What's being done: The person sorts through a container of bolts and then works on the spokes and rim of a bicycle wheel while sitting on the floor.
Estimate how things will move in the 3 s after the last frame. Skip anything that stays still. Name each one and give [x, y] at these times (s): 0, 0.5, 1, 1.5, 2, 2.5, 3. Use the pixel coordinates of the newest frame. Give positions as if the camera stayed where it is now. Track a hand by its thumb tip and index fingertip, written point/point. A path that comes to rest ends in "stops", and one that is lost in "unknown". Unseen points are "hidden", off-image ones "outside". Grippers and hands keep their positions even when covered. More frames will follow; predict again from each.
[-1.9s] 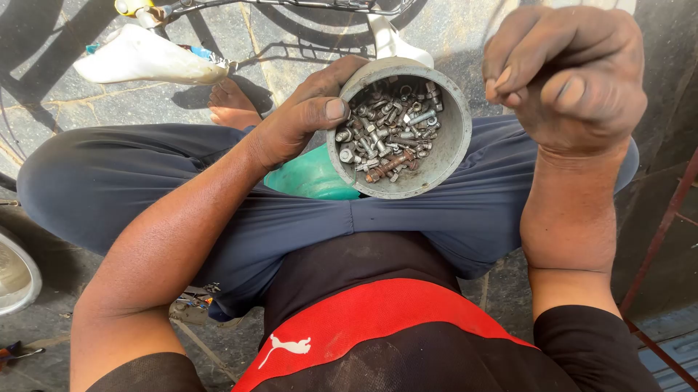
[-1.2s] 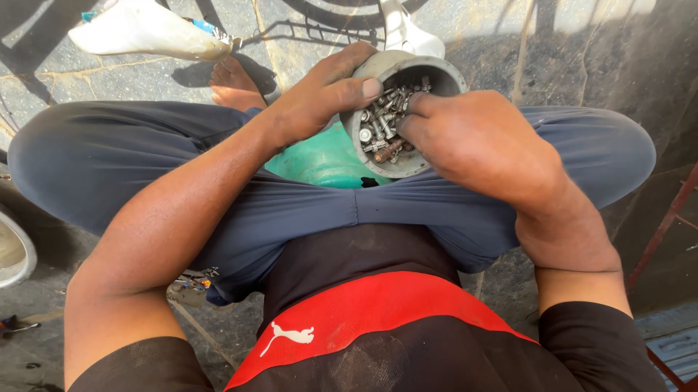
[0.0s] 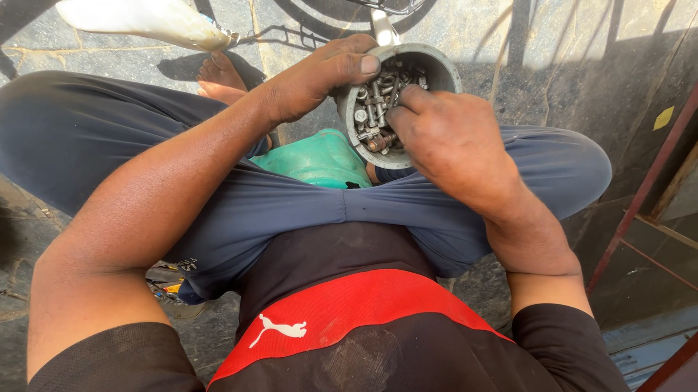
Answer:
grey cup of bolts: [397, 106] [380, 111] [379, 53] [308, 103] [301, 83] [318, 69] [318, 69]
rusty bicycle mudguard with stays: hidden hidden hidden outside outside outside [478, 23]
left hand: [370, 66]/[387, 63] [362, 77]/[375, 77] [361, 32]/[372, 22] [316, 99]/[316, 86] [329, 77]/[326, 48] [414, 12]/outside [408, 27]/[399, 12]
right hand: [404, 129]/[403, 125] [387, 135]/[389, 125] [546, 46]/[566, 69] [543, 21]/[547, 41] outside outside outside

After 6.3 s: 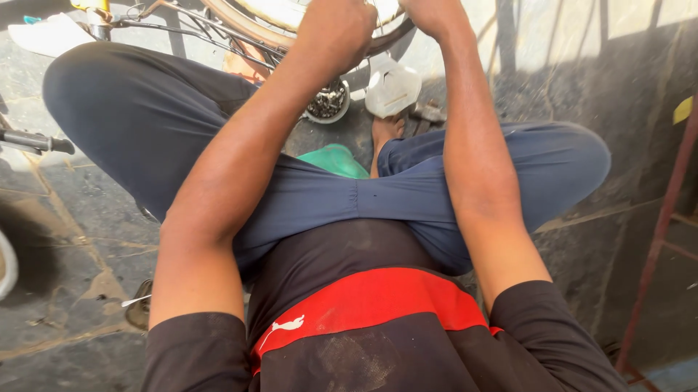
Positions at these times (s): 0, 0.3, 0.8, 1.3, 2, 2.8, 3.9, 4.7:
rusty bicycle mudguard with stays: [376, 46] [365, 47] [361, 41] [364, 44] [342, 71] [330, 74] [349, 21] [269, 5]
left hand: [357, 32]/[352, 30] [361, 22]/[354, 21] [348, 29]/[348, 39] [343, 31]/[345, 37] [348, 37]/[333, 13] [372, 41]/[350, 15] outside outside

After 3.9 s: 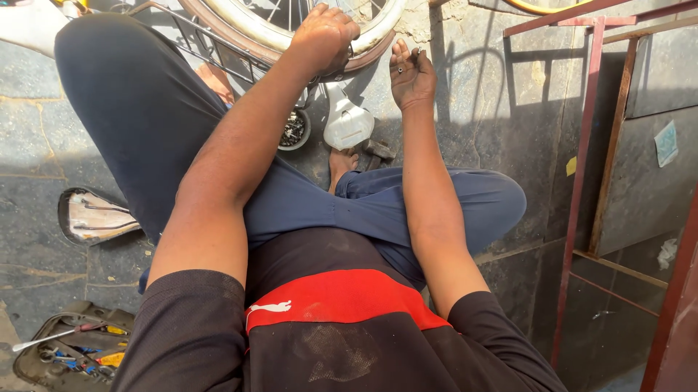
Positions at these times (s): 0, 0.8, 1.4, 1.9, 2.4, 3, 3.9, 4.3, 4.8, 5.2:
small bolt with nut: [400, 70] hidden hidden [390, 11] [392, 9] [388, 10] [388, 9] [389, 8] [391, 10] [396, 14]
rusty bicycle mudguard with stays: [351, 65] [313, 29] [336, 9] stops
left hand: [341, 44]/[351, 38] [402, 34]/[401, 28] [411, 40]/[414, 26] [391, 2]/outside outside outside outside outside [381, 7]/outside [389, 11]/[390, 11]
right hand: [422, 50]/[414, 51] [419, 6]/[412, 6] [421, 6]/[413, 7] [389, 19]/[392, 15] [395, 18]/[407, 17] [394, 19]/[404, 17] [396, 21]/[410, 13] [398, 19]/[408, 12] [399, 21]/[407, 16] [400, 22]/[404, 18]

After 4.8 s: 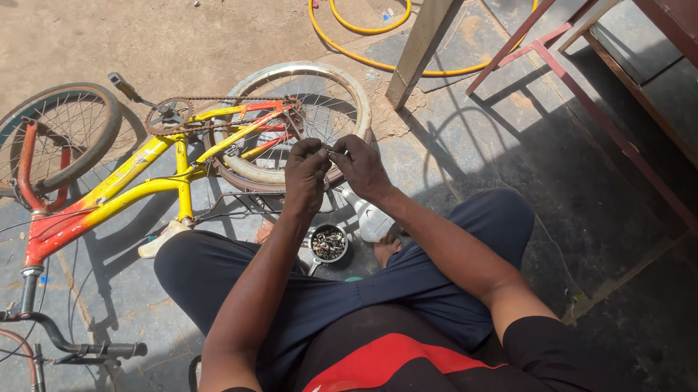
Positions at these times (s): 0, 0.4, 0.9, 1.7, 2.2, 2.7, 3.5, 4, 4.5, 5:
rusty bicycle mudguard with stays: [270, 189] [270, 189] [270, 189] [270, 189] [270, 189] [270, 189] [270, 189] [270, 189] [270, 189] [274, 218]
left hand: [323, 152]/[316, 144] [326, 153]/[328, 151] [322, 153]/[326, 155] [333, 154]/[332, 151] [330, 153]/[330, 150] [326, 147]/[332, 160] [326, 148]/[335, 163] [327, 149]/[336, 159] [340, 156]/[332, 165] [345, 186]/[345, 168]
right hand: [334, 155]/[338, 149] [335, 155]/[337, 151] [334, 158]/[334, 152] [345, 142]/[342, 158] [340, 148]/[340, 152] [337, 158]/[338, 154] [337, 157]/[337, 156] [339, 157]/[335, 154] [392, 120]/[391, 122] [341, 147]/[347, 146]

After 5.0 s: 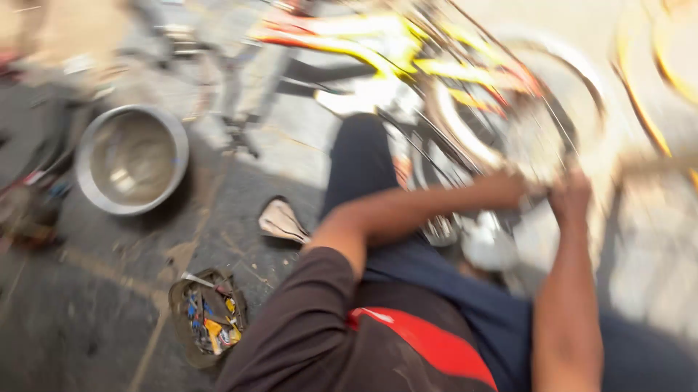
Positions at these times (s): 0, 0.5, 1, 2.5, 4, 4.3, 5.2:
rusty bicycle mudguard with stays: [474, 174] [455, 185] [424, 187] [488, 196] [478, 177] [472, 172] [485, 184]
left hand: [519, 205]/[536, 193] [496, 211]/[488, 211] [494, 205]/[496, 203] [498, 186]/[492, 191] [500, 151]/[497, 162] [503, 150]/[500, 165] [507, 141]/[510, 136]
right hand: [554, 175]/[559, 179] [530, 182]/[535, 183] [500, 188]/[501, 188] [501, 197]/[502, 191] [514, 185]/[518, 186] [508, 186]/[512, 187] [496, 183]/[501, 179]

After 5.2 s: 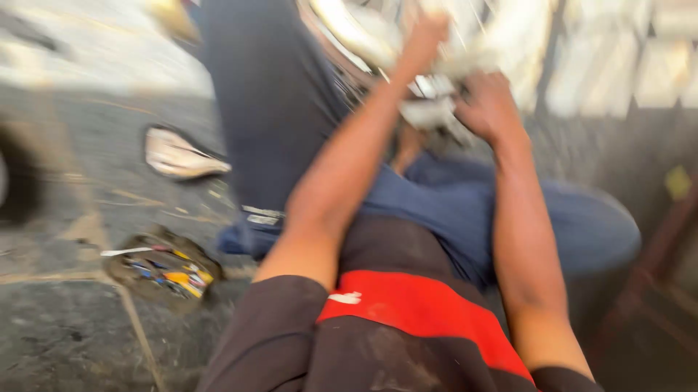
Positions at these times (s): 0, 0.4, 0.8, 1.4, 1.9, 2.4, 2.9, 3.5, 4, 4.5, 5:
rusty bicycle mudguard with stays: [447, 99] [455, 98] [450, 116] [447, 125] [448, 127] [456, 129] [450, 126] [453, 124] [453, 115] stops
left hand: [461, 18]/[465, 9] [455, 85]/[447, 87] [463, 107]/[457, 115] [467, 109]/[461, 116] [476, 110]/[472, 114] [481, 108]/[471, 112] [470, 96]/[465, 98] [469, 97]/[467, 98] [471, 97]/[471, 95] [468, 93]/[466, 95] [468, 89]/[466, 94]
right hand: [456, 94]/[459, 84] [469, 85]/[467, 85] [463, 101]/[457, 99] [457, 111]/[452, 102] [459, 110]/[455, 110] [463, 109]/[463, 110] [456, 110]/[458, 113] [454, 109]/[457, 105] [458, 106]/[459, 112] [458, 102]/[452, 105] [460, 100]/[451, 101]

